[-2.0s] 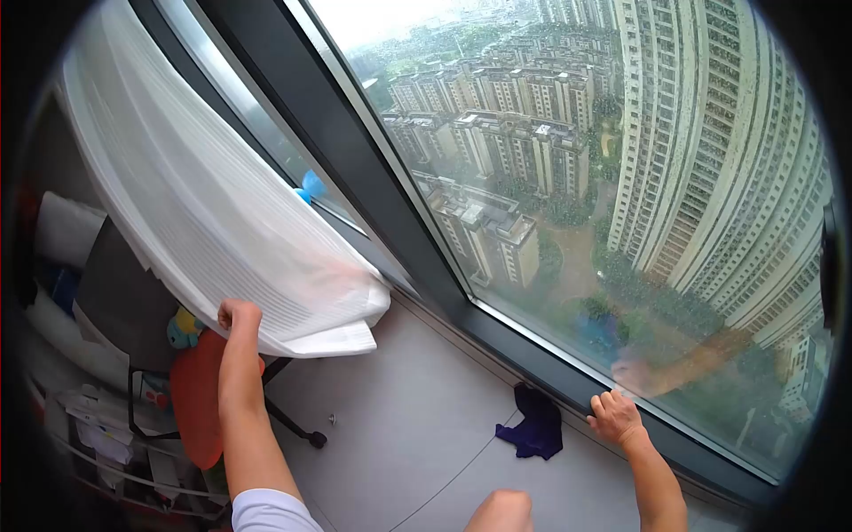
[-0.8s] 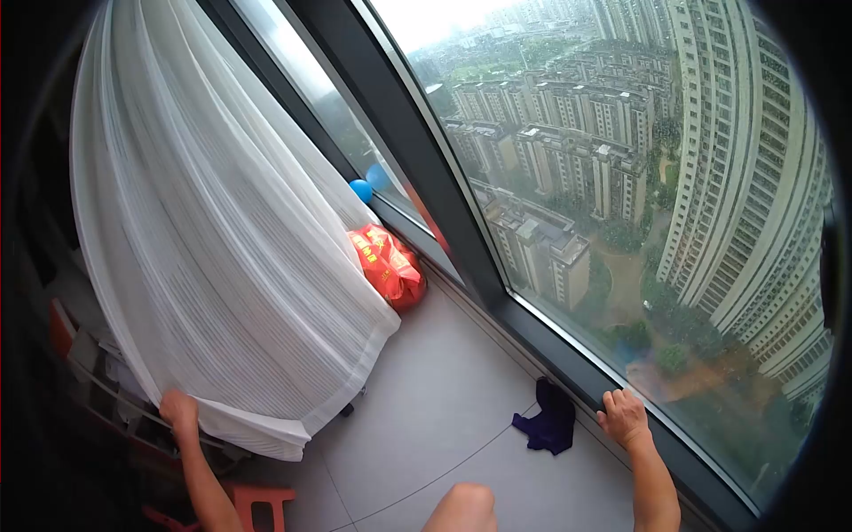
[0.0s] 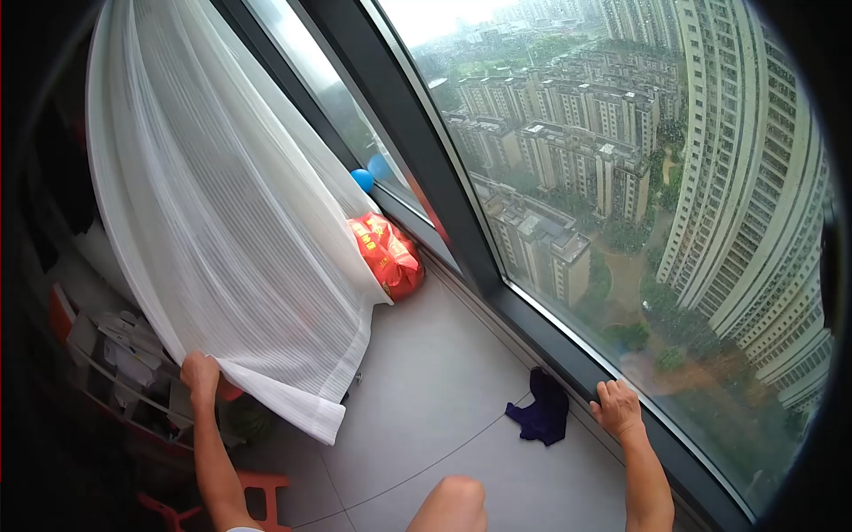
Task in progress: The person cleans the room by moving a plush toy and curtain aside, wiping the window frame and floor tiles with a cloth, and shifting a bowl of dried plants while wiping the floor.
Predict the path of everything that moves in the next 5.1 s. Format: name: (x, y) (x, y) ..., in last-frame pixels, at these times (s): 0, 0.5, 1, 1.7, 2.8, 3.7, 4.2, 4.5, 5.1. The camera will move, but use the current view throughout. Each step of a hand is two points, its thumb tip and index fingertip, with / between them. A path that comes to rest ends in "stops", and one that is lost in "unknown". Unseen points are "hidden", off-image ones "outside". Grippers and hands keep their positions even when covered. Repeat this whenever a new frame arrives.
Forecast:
white sheer curtain: (226, 233) (270, 197) (273, 190) (303, 190) stops
purple cloth: (542, 410) (542, 410) (542, 410) (542, 410) (542, 410) (542, 410) (547, 404) (544, 446) (445, 312)
left hand: (204, 359)/(201, 363) (264, 296)/(261, 298) (339, 325)/(335, 322) (399, 255)/(376, 262) (403, 282)/(372, 282) (483, 414)/(471, 384) (564, 439)/(567, 418) (536, 482)/(550, 469) (457, 320)/(447, 306)

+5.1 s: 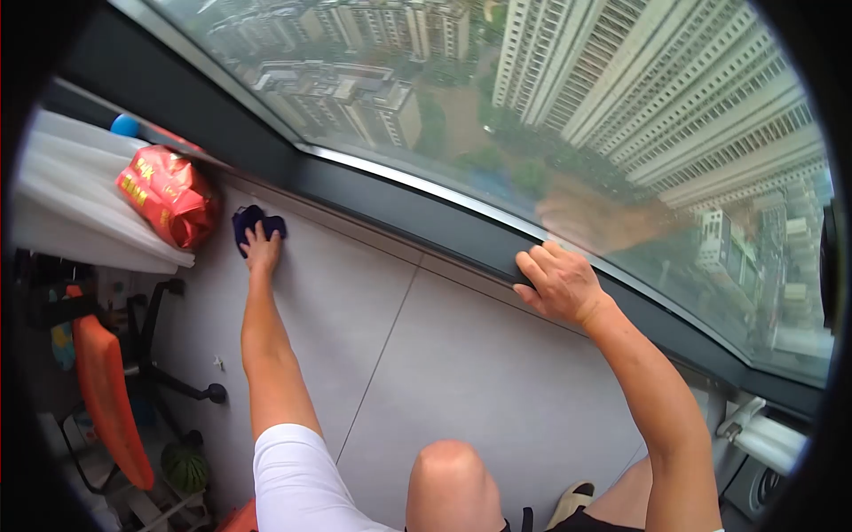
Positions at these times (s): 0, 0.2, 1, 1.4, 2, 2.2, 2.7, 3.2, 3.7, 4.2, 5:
purple cloth: (257, 229) (256, 224) (543, 391) (558, 431) (578, 388) (626, 388) (668, 399) (498, 472) (528, 481) (538, 454) (608, 413)
left hand: (275, 231)/(257, 219) (274, 222)/(257, 211) (541, 432)/(555, 417) (481, 366)/(486, 357) (589, 305)/(565, 274) (589, 304)/(564, 270) (591, 305)/(567, 271) (584, 311)/(561, 274) (554, 316)/(536, 279) (557, 332)/(543, 289) (540, 328)/(536, 284)
right hand: (522, 286)/(526, 264) (521, 287)/(528, 265) (518, 285)/(525, 268) (553, 410)/(560, 389) (566, 391)/(565, 370) (621, 388)/(629, 372) (657, 403)/(670, 395) (489, 495)/(488, 477) (541, 472)/(529, 463) (523, 473)/(527, 452) (604, 421)/(609, 412)

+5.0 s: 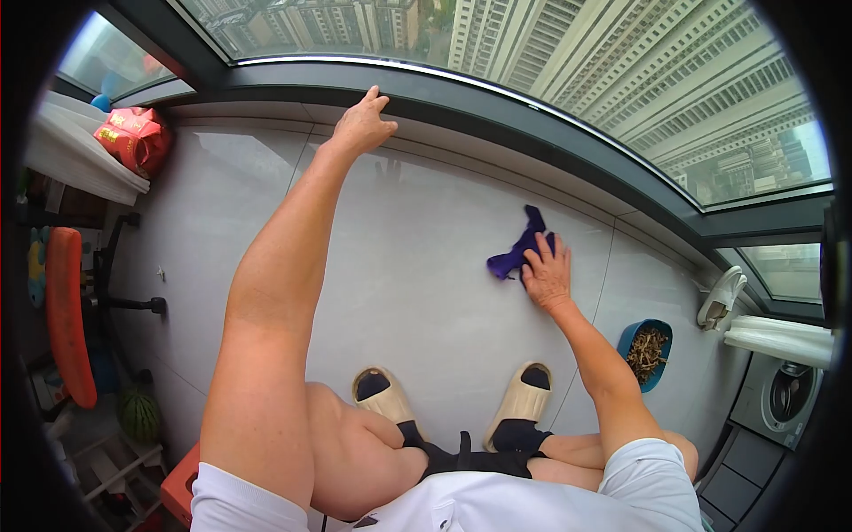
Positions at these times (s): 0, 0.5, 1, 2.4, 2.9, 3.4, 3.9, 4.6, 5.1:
purple cloth: (523, 250) (569, 213) (324, 310) (649, 256) (621, 248) (636, 235) (681, 281) (580, 351) (614, 315)
left hand: (390, 126)/(383, 96) (363, 121)/(358, 93) (354, 119)/(356, 92) (377, 118)/(361, 95) (379, 113)/(363, 103) (372, 107)/(354, 100) (365, 107)/(348, 101) (375, 104)/(353, 99) (376, 101)/(356, 98)
right hand: (526, 267)/(528, 253) (548, 207)/(563, 203) (327, 339)/(321, 329) (636, 267)/(645, 256) (583, 269)/(597, 254) (626, 252)/(629, 238) (671, 274)/(678, 278) (562, 382)/(569, 365) (587, 334)/(602, 321)

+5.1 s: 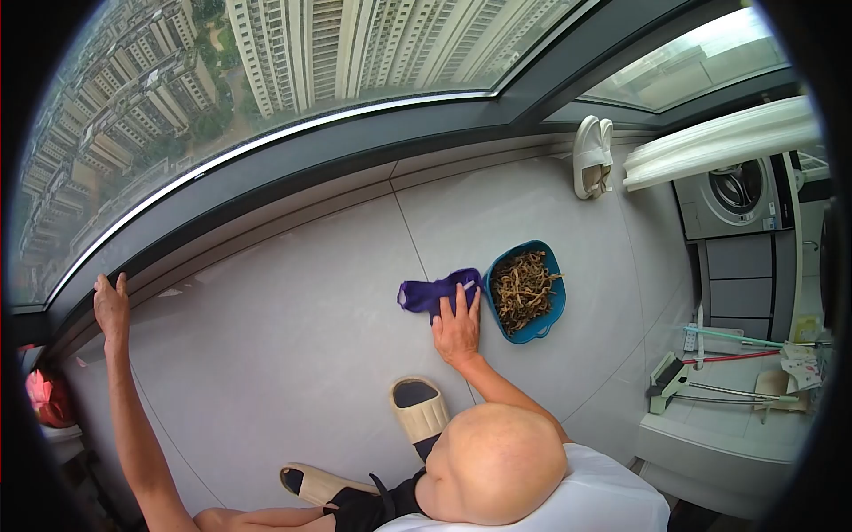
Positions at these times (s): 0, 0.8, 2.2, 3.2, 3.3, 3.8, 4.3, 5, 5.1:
purple cloth: (442, 293) (344, 306) (574, 301) (549, 340) stops
teal plastic bowl: (524, 291) (524, 291) (524, 291) (309, 371) (308, 371) (328, 378) (341, 384) (347, 388) (346, 389)
bunch of dried plants: (522, 289) (522, 289) (522, 289) (522, 289) (522, 289) (320, 374) (338, 383) (344, 390) (343, 390)
left hand: (118, 273)/(107, 284) (121, 273)/(109, 283) (120, 282)/(108, 283) (210, 416)/(233, 366) (223, 419)/(239, 370) (256, 422)/(269, 374) (251, 423)/(281, 375) stops
right hand: (436, 319)/(444, 296) (373, 320)/(362, 319) (577, 299)/(576, 295) (359, 364)/(344, 342) (350, 368)/(347, 327) (321, 429)/(271, 395) (330, 406)/(303, 389) (344, 399)/(311, 389) (348, 401)/(315, 387)

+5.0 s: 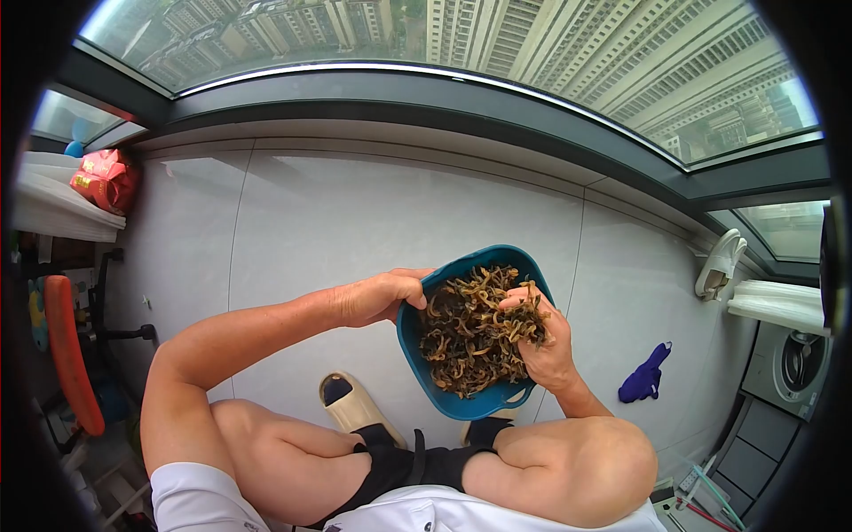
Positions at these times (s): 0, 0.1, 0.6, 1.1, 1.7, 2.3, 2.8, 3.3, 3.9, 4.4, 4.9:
purple cloth: (644, 376) (644, 376) (644, 376) (644, 376) (644, 376) (644, 376) (644, 376) (644, 376) (653, 369) (654, 232) (540, 278)
teal plastic bowl: (477, 331) (477, 331) (479, 366) (508, 412) (497, 315) (465, 315) (456, 307) (438, 306) (367, 248) (371, 250) (375, 239)
bunch of dried plants: (479, 330) (479, 331) (494, 374) (539, 457) (491, 344) (458, 335) (450, 309) (385, 254) stops
left hand: (423, 304)/(458, 286) (423, 305)/(456, 287) (414, 360)/(461, 294) outside/(477, 365) (386, 362)/(446, 275) (374, 335)/(426, 283) (378, 314)/(417, 277) (373, 299)/(405, 273) (303, 248)/(327, 228) (306, 245)/(332, 225) (309, 234)/(332, 215)
right hand: (517, 330)/(505, 304) (518, 333)/(508, 305) (542, 400)/(521, 350) (601, 479)/(559, 461) (504, 440)/(433, 417) (554, 346)/(519, 329) (490, 342)/(477, 333) (544, 314)/(541, 289) (642, 364)/(652, 362) (620, 232)/(631, 224) (521, 305)/(525, 292)

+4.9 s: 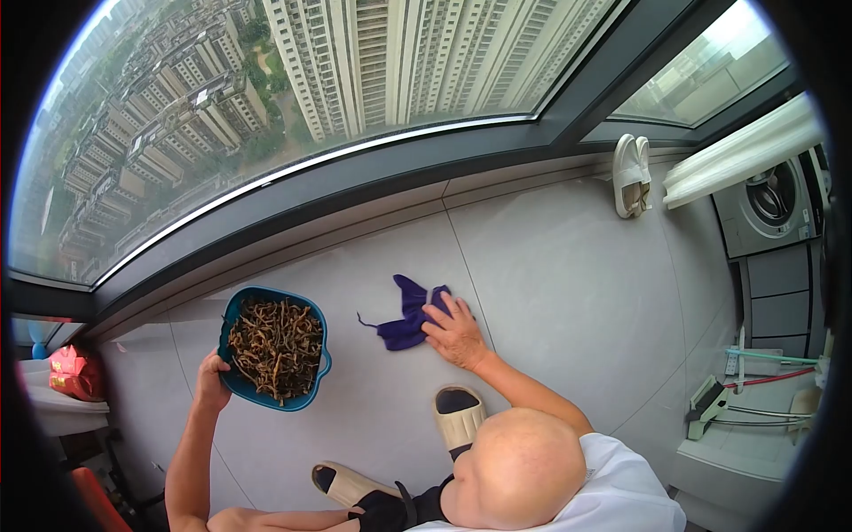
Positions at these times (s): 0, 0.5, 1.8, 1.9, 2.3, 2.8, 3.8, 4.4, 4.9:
purple cloth: (414, 315) (460, 249) (446, 293) (469, 290) (494, 286) (505, 209) (449, 266) (401, 302) (436, 316)
teal plastic bowl: (274, 347) (273, 355) (278, 371) (279, 374) stops
left hand: (225, 366)/(237, 342) (225, 372)/(236, 351) (231, 374)/(243, 358) (232, 374)/(244, 358) (230, 370)/(244, 357) (170, 271)/(170, 268) (182, 242)/(173, 258) (182, 242)/(174, 257) (178, 284)/(182, 292)
right hand: (430, 338)/(426, 326) (452, 281)/(452, 262) (458, 299)/(457, 293) (490, 284)/(481, 283) (515, 275)/(529, 258) (498, 212)/(506, 193) (473, 279)/(453, 273) (401, 348)/(394, 325) (451, 341)/(441, 332)

